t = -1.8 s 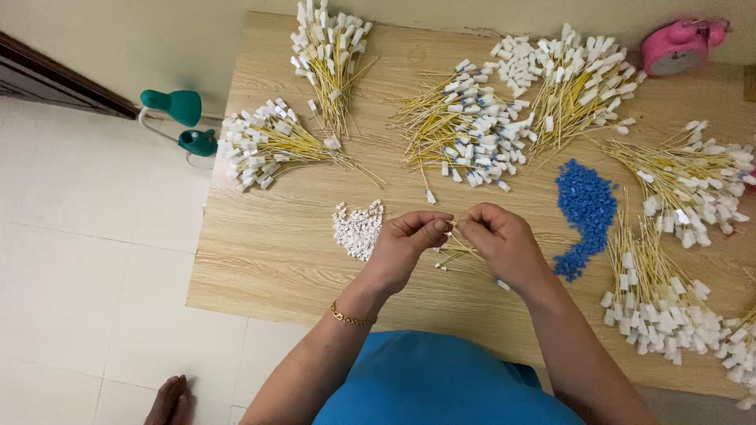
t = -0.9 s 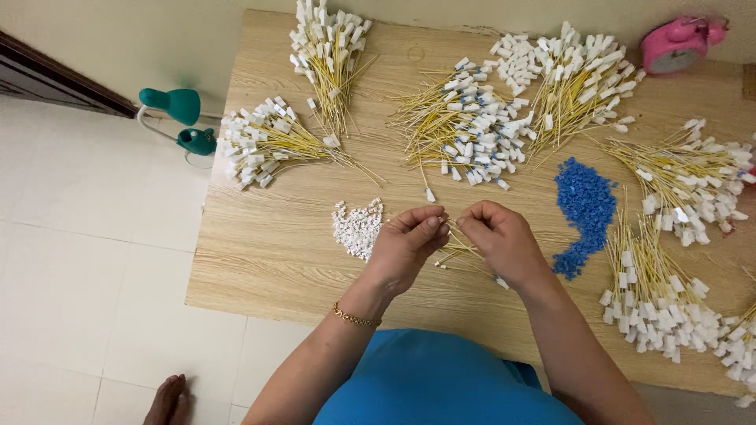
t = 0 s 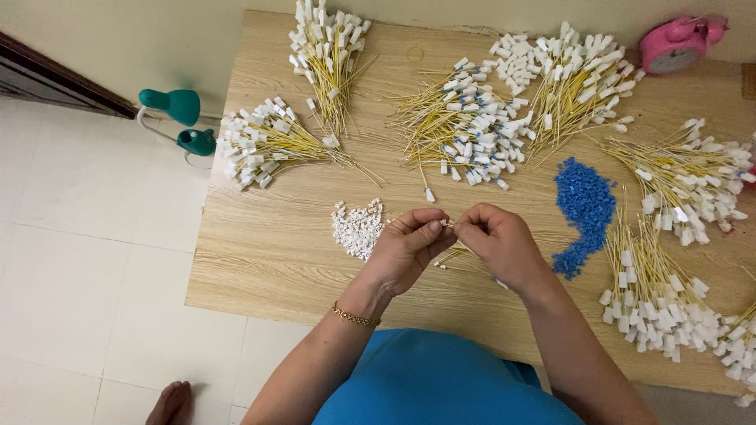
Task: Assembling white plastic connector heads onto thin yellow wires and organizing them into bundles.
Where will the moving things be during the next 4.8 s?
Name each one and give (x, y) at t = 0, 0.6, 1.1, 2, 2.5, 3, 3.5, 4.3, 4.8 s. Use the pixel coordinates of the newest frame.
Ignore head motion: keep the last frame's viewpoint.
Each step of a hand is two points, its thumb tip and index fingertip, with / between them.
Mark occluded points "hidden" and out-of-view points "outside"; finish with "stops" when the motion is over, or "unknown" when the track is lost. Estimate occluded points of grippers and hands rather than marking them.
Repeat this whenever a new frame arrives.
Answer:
yellow wire with white head: (423, 176) (423, 176) (423, 176) (423, 176) (432, 180) (446, 214) (490, 218) (474, 221) (460, 223)
left hand: (432, 224)/(438, 216) (434, 224)/(442, 217) (435, 225)/(443, 218) (445, 239)/(450, 233) (417, 230)/(418, 215) (443, 218)/(448, 194) (438, 221)/(435, 222) (434, 222)/(437, 218) (436, 222)/(436, 225)
right hand: (459, 229)/(459, 233) (462, 227)/(463, 232) (462, 226)/(462, 231) (456, 235)/(462, 237) (428, 210)/(443, 201) (456, 229)/(459, 215) (525, 223)/(527, 213) (461, 225)/(462, 223) (448, 228)/(449, 219)

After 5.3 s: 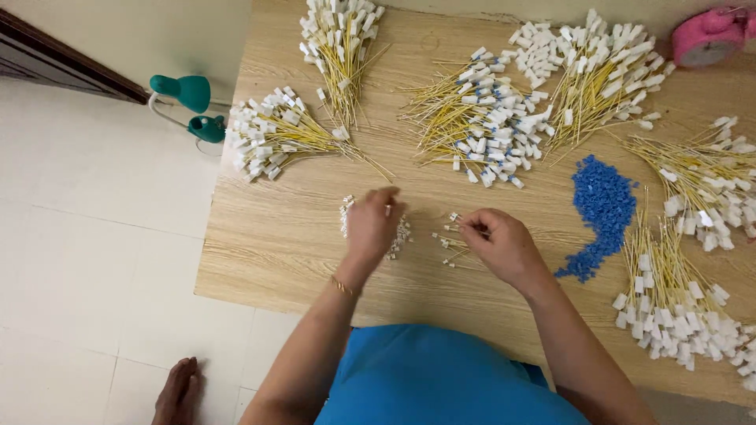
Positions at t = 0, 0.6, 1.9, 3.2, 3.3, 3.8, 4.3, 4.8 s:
small white plastic connector: hidden hidden (433, 213) (442, 210) (447, 216) stops
left hand: (403, 203)/(397, 193) (384, 200)/(383, 201) (432, 215)/(435, 208) (438, 215)/(443, 203) (438, 217)/(444, 208) (435, 216)/(448, 209) stops

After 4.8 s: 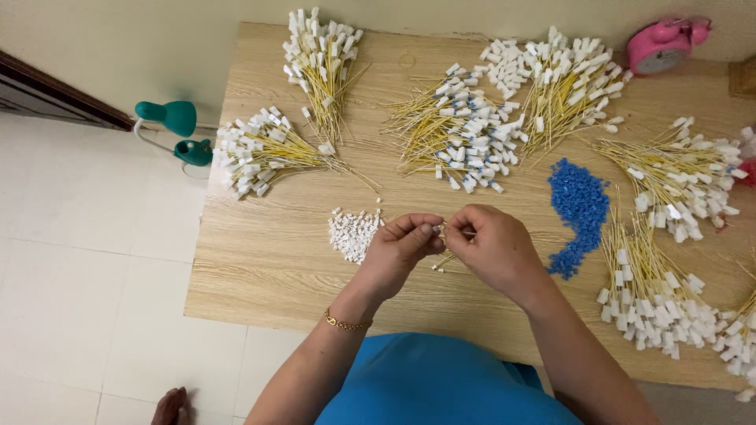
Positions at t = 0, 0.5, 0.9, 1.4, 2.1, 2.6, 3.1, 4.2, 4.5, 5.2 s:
yellow wire with white head: hidden hidden hidden hidden (474, 158) (464, 170) (469, 210) (452, 218) (448, 221) (452, 227)
left hand: (427, 227)/(438, 221) (427, 228)/(438, 222) (432, 230)/(440, 225) (432, 230)/(440, 227) (412, 235)/(415, 226) (423, 215)/(418, 195) (433, 219)/(435, 217) (421, 220)/(427, 214) (421, 222)/(425, 222) (424, 227)/(426, 223)
right hand: (451, 233)/(455, 232) (447, 236)/(450, 236) (447, 236)/(452, 239) (443, 235)/(447, 238) (478, 176)/(484, 167) (474, 189)/(486, 180) (492, 220)/(500, 211) (445, 221)/(445, 219) (436, 221)/(437, 216) (443, 229)/(442, 228)

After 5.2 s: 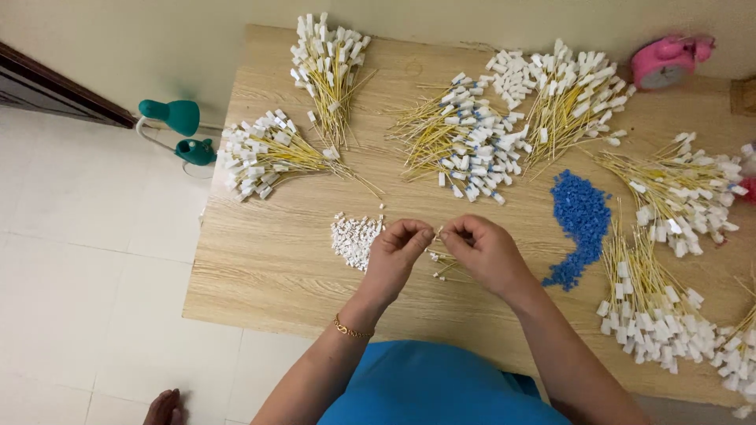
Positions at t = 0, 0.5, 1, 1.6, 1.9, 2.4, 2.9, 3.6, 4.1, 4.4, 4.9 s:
yellow wire with white head: hidden hidden hidden hidden hidden hidden hidden (450, 162) (450, 176) (454, 217) (462, 213)
small white plastic connector: hidden hidden (381, 208) (438, 223) (438, 227) (442, 237) (441, 244) hidden hidden hidden hidden
left hand: (427, 234)/(430, 230) (379, 208)/(375, 204) (382, 212)/(377, 211) (426, 227)/(431, 218) (427, 230)/(432, 222) (434, 239)/(440, 232) (434, 245)/(439, 240) (421, 245)/(423, 229) (425, 220)/(419, 196) (457, 224)/(462, 215) (433, 219)/(434, 222)
right hand: (446, 237)/(445, 236) (454, 241)/(457, 248) (453, 238)/(456, 248) (452, 230)/(453, 235) (452, 232)/(454, 235) (451, 238)/(458, 238) (447, 249)/(451, 251) (457, 179)/(462, 173) (460, 193)/(466, 187) (471, 229)/(473, 218) (478, 216)/(479, 205)

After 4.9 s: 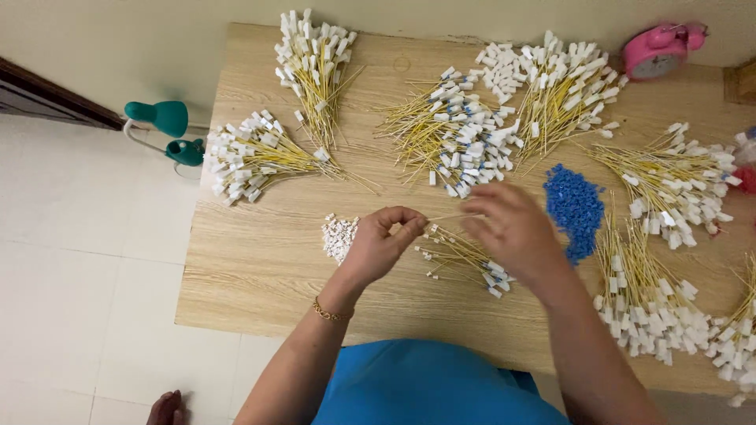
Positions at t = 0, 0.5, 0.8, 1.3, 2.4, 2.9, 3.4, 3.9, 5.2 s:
yellow wire with white head: (451, 216) (449, 216) (449, 219) (446, 229) (457, 231) (454, 227) (454, 229) stops
small white plastic connector: hidden hidden hidden hidden (395, 214) (425, 227) stops
left hand: (421, 222)/(423, 225) (420, 221)/(427, 216) (421, 223)/(427, 219) (421, 229)/(426, 234) (394, 216)/(391, 214) (426, 234)/(429, 223) (421, 230)/(427, 220) (425, 228)/(432, 227) (418, 230)/(424, 220)
right hand: (467, 220)/(468, 208) (443, 223)/(443, 218) (441, 224)/(439, 221) (438, 232)/(437, 230) (445, 234)/(444, 235) (442, 230)/(446, 227) (444, 234)/(447, 230) (441, 231)/(441, 232) (442, 234)/(444, 236)

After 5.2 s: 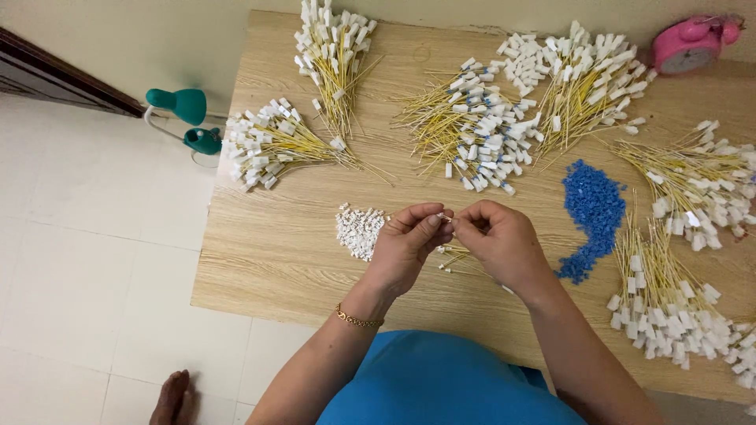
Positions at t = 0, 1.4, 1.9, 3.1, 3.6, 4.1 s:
yellow wire with white head: (464, 222) (463, 225) (464, 224) (478, 230) hidden hidden
yellow wire with white head: hidden hidden hidden hidden (453, 167) (471, 202)
left hand: (432, 218)/(439, 209) (435, 223)/(439, 217) (437, 220)/(442, 216) (419, 230)/(422, 219) (419, 233)/(423, 224) (470, 216)/(480, 186)
right hand: (457, 224)/(459, 225) (450, 226)/(448, 229) (453, 223)/(453, 226) (469, 238)/(472, 236) (459, 185)/(464, 181) (480, 216)/(484, 209)

